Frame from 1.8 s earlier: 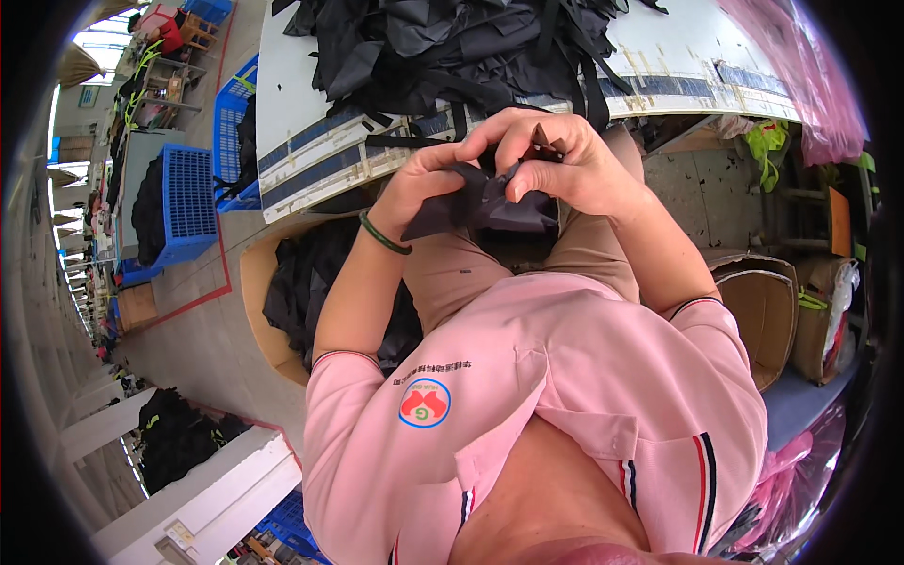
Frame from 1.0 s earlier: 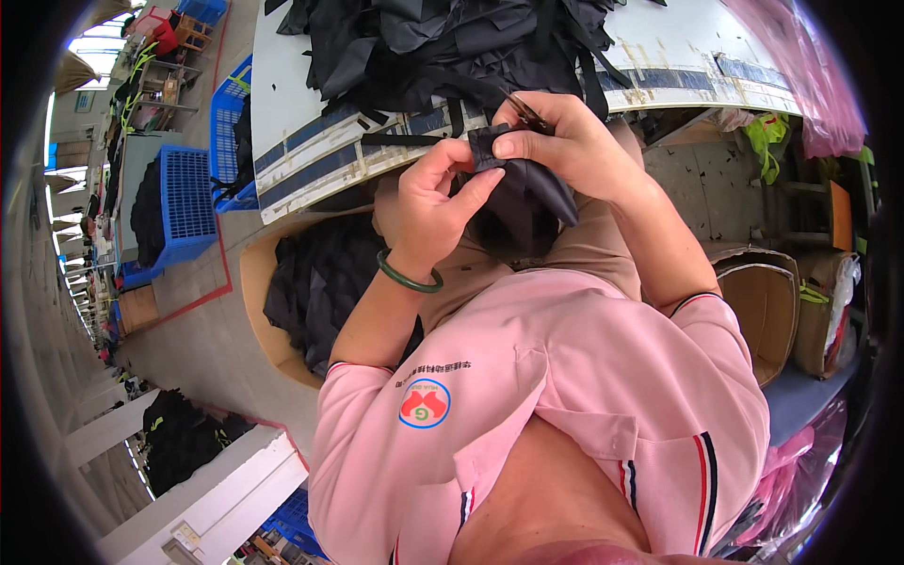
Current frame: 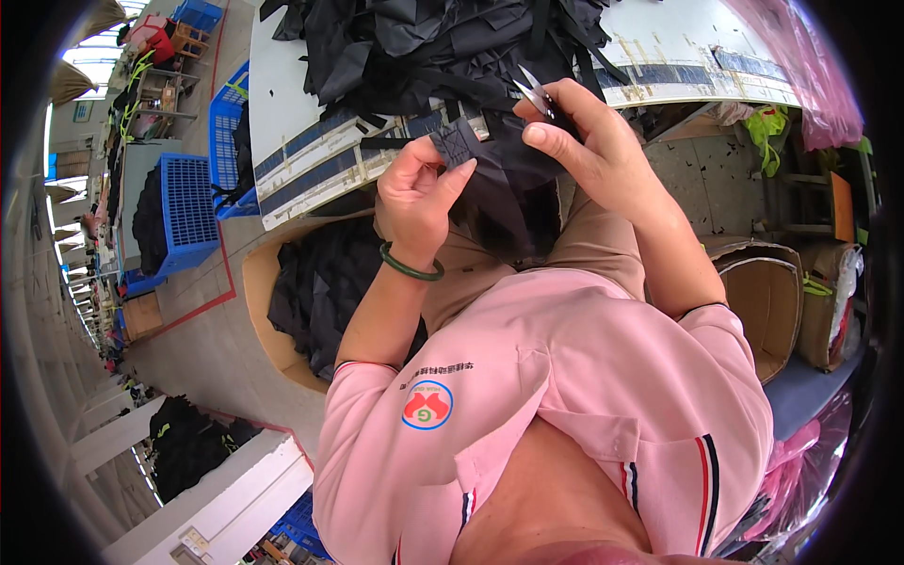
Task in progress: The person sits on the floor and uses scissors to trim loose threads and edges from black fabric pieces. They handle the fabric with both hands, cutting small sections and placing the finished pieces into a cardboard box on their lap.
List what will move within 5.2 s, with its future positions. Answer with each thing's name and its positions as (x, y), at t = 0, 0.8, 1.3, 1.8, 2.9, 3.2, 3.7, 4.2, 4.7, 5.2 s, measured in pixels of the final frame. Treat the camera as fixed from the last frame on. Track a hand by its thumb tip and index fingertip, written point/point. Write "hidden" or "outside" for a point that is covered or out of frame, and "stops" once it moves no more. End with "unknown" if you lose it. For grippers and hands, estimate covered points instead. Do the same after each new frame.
small thread snips: (541, 99) (505, 167) (512, 170) (530, 164) (547, 183) (547, 202) (541, 219) (550, 211) (532, 172) (536, 174)
black fabric piece with stitched patch: (500, 191) (504, 207) (506, 213) (498, 199) (514, 234) (494, 260) (486, 280) (488, 278) (516, 212) (515, 217)
left hand: (470, 169)/(461, 153) (486, 169)/(473, 155) (490, 172)/(479, 161) (486, 186)/(481, 168) (496, 220)/(501, 203) (471, 230)/(488, 220) (480, 248)/(500, 245) (489, 245)/(508, 241) (493, 178)/(498, 160) (498, 183)/(502, 163)
right hand: (525, 130)/(532, 114) (488, 193)/(520, 189) (497, 190)/(524, 191) (519, 185)/(542, 201) (541, 216)/(570, 202) (545, 240)/(568, 212) (544, 255)/(571, 222) (550, 243)/(578, 215) (524, 204)/(559, 180) (526, 204)/(556, 185)

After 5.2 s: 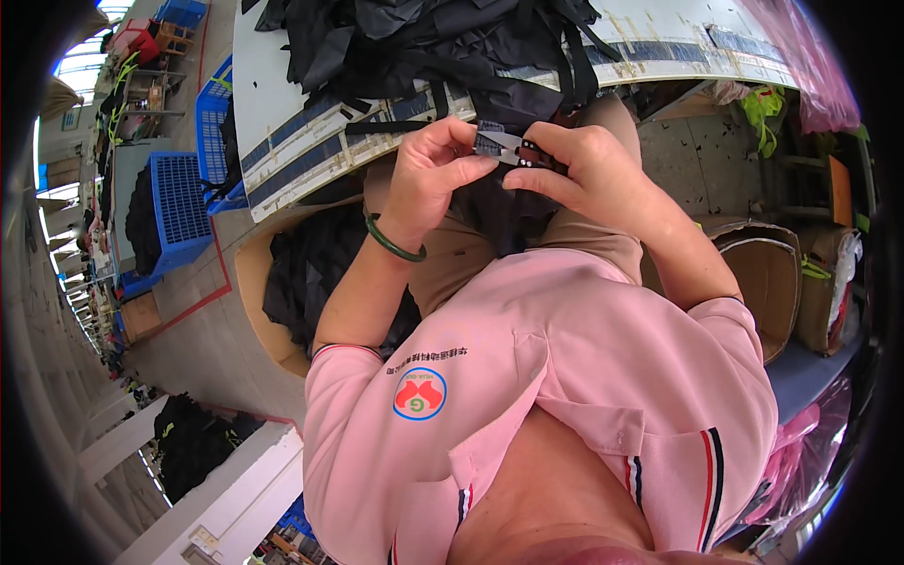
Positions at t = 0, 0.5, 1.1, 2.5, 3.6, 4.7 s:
small thread snips: (523, 153) (534, 159) (520, 150) (541, 29) outside (532, 122)
black fabric piece with stitched patch: (504, 198) (500, 195) (485, 194) (353, 290) hidden hidden
black fabric piece with stitched patch: hidden hidden hidden hidden (379, 96) (448, 163)
left hand: (484, 163)/(487, 142) (481, 162)/(485, 144) (466, 158)/(468, 140) (372, 331)/(368, 326) (329, 112)/(286, 60) (392, 154)/(421, 136)
right hand: (513, 185)/(545, 164) (525, 183)/(560, 167) (514, 182)/(547, 159) (526, 42)/(541, 38) (436, 24)/(434, 28) (493, 148)/(504, 142)

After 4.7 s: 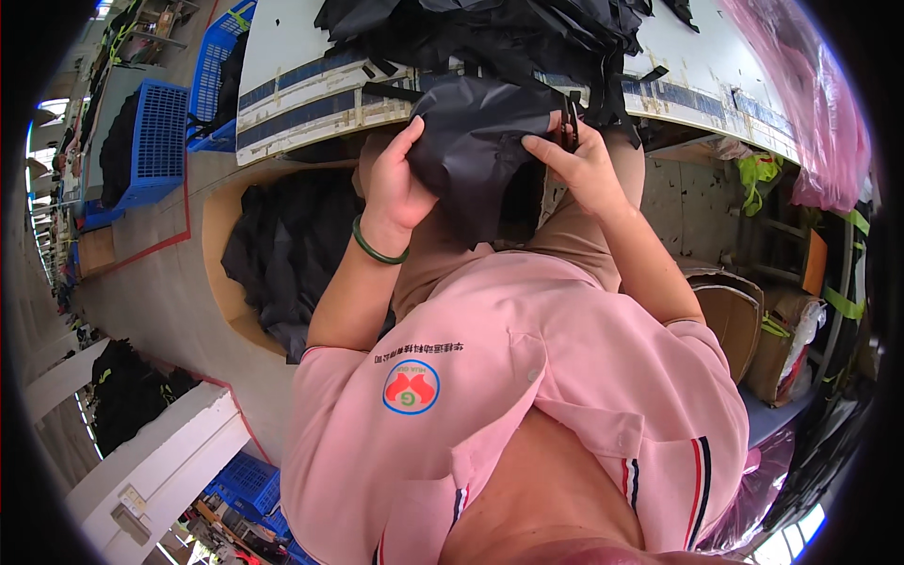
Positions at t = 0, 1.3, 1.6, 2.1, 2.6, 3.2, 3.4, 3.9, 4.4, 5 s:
small thread snips: (569, 127) (585, 115) (583, 121) (567, 124) (607, 140) (605, 121) (578, 124) (582, 121) (583, 113) (557, 118)
black fabric piece with stitched patch: (475, 144) (487, 160) (482, 159) (479, 155) (513, 167) (542, 189) (568, 215) (545, 172) (530, 166) (538, 192)
left hand: (419, 120)/(450, 111) (457, 174)/(455, 148) (443, 157)/(423, 134) (500, 172)/(484, 132) (524, 159)/(511, 142) (501, 129)/(521, 113) (560, 152)/(568, 112) (535, 147)/(523, 114) (507, 131)/(509, 115) (513, 162)/(519, 150)
right hand: (526, 141)/(536, 138) (554, 131)/(561, 120) (549, 136)/(559, 130) (514, 141)/(529, 137) (557, 142)/(574, 103) (556, 148)/(556, 147) (529, 138)/(535, 137) (546, 105)/(555, 98) (541, 121)/(547, 121) (534, 137)/(527, 145)

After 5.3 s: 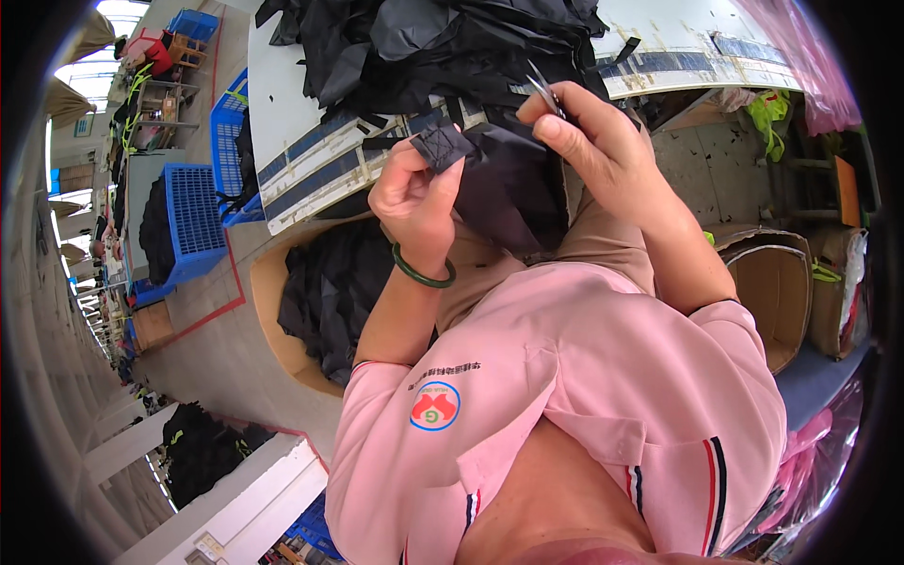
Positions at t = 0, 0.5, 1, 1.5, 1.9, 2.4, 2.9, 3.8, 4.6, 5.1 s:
small thread snips: (551, 100) (492, 165) (501, 164) (503, 167) (514, 158) (530, 168) (531, 171) (548, 201) (540, 215) (540, 174)
black fabric piece with stitched patch: (494, 191) (488, 208) (494, 210) (503, 216) (504, 205) (514, 216) (520, 223) (491, 252) (486, 265) (511, 211)
left hand: (454, 161)/(450, 145) (470, 163)/(456, 153) (481, 166)/(464, 155) (486, 171)/(472, 162) (489, 180)/(479, 167) (484, 198)/(489, 177) (497, 205)/(501, 185) (478, 228)/(493, 222) (496, 243)/(512, 242) (493, 170)/(499, 151)
right hand: (534, 127)/(535, 124) (480, 190)/(503, 201) (488, 190)/(512, 182) (489, 190)/(516, 184) (501, 182)/(524, 191) (526, 207)/(559, 183) (526, 207)/(559, 179) (552, 244)/(568, 203) (545, 247)/(573, 215) (532, 205)/(564, 176)

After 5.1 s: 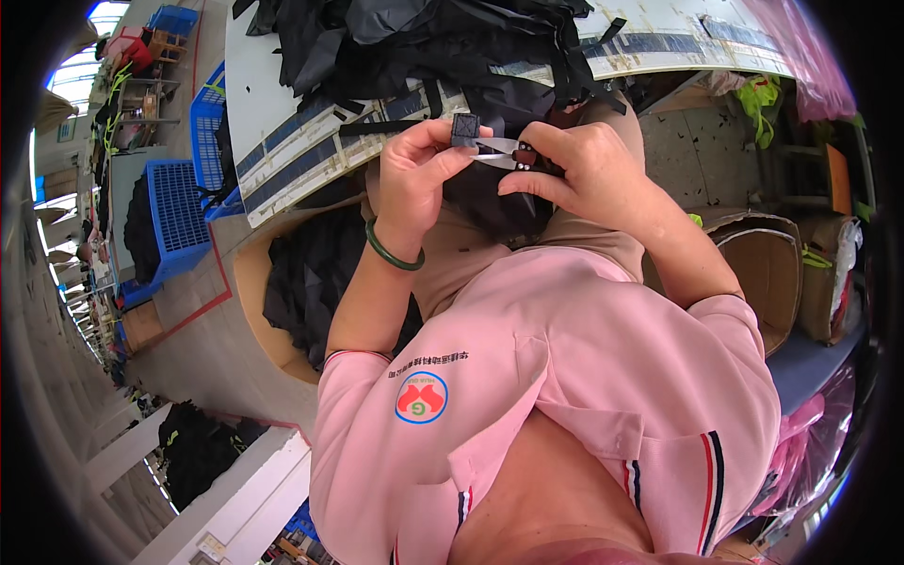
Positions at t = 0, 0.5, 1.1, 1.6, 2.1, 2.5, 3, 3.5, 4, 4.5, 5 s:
small thread snips: (517, 155) (513, 148) (510, 154) (561, 25) outside (563, 45) (543, 135) (534, 91) (562, 98) (561, 124) (552, 122)
black fabric piece with stitched patch: (490, 195) (494, 197) (497, 198) (351, 265) hidden hidden hidden hidden hidden hidden hidden
black fabric piece with stitched patch: hidden hidden hidden hidden outside (451, 84) (407, 124) (450, 140) (443, 105) (484, 153) (478, 167)
left hand: (467, 153)/(474, 134) (477, 161)/(479, 137) (484, 161)/(484, 143) (344, 306)/(338, 302) (350, 268)/(344, 263) (347, 78)/(414, 43) (400, 130)/(386, 93) (443, 162)/(426, 104) (360, 142)/(336, 113) (478, 157)/(464, 119) (446, 167)/(441, 151)
right hand: (509, 188)/(543, 157) (504, 183)/(537, 161) (506, 178)/(539, 152) (540, 35)/(560, 27) outside (500, 88)/(506, 80) (493, 152)/(497, 113) (498, 100)/(500, 122) (512, 124)/(534, 115) (507, 138)/(520, 111) (517, 149)/(521, 134)

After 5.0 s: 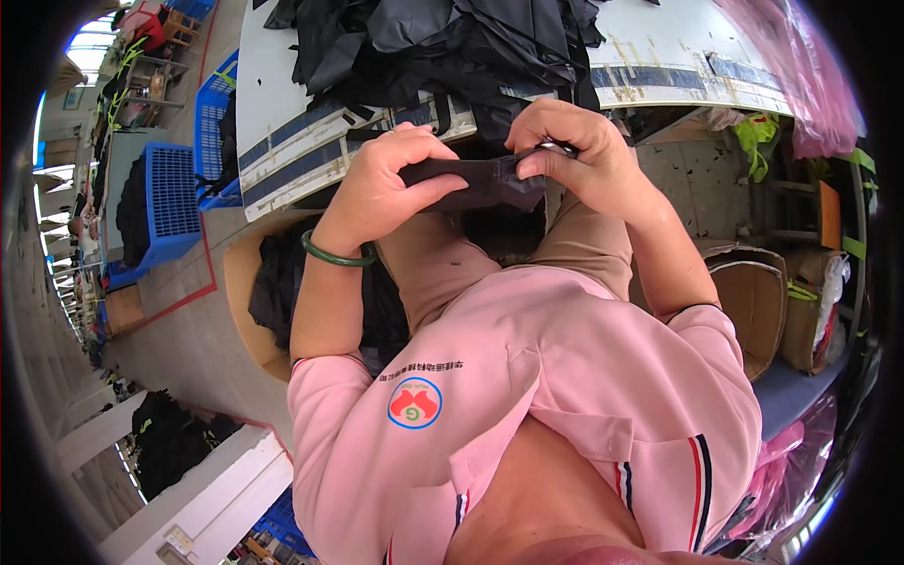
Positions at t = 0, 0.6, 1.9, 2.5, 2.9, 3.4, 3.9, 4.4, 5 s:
small thread snips: (561, 148) (555, 143) (537, 107) (501, 162) (509, 160) (523, 158) (528, 176) (536, 186) (523, 217)
black fabric piece with stitched patch: (483, 184) (520, 195) (496, 177) (489, 191) (497, 199) (505, 202) (507, 225) (494, 233) (467, 268)
left hand: (455, 181)/(451, 165) (494, 153)/(485, 122) (473, 159)/(466, 148) (478, 158)/(470, 146) (481, 161)/(471, 150) (485, 178)/(481, 164) (489, 203)/(491, 183) (480, 214)/(488, 201) (467, 235)/(483, 234)
right hand: (525, 171)/(530, 156) (514, 155)/(520, 139) (521, 139)/(522, 126) (483, 187)/(512, 186) (494, 182)/(512, 179) (508, 182)/(526, 186) (521, 208)/(550, 187) (534, 219)/(551, 198) (530, 249)/(551, 215)

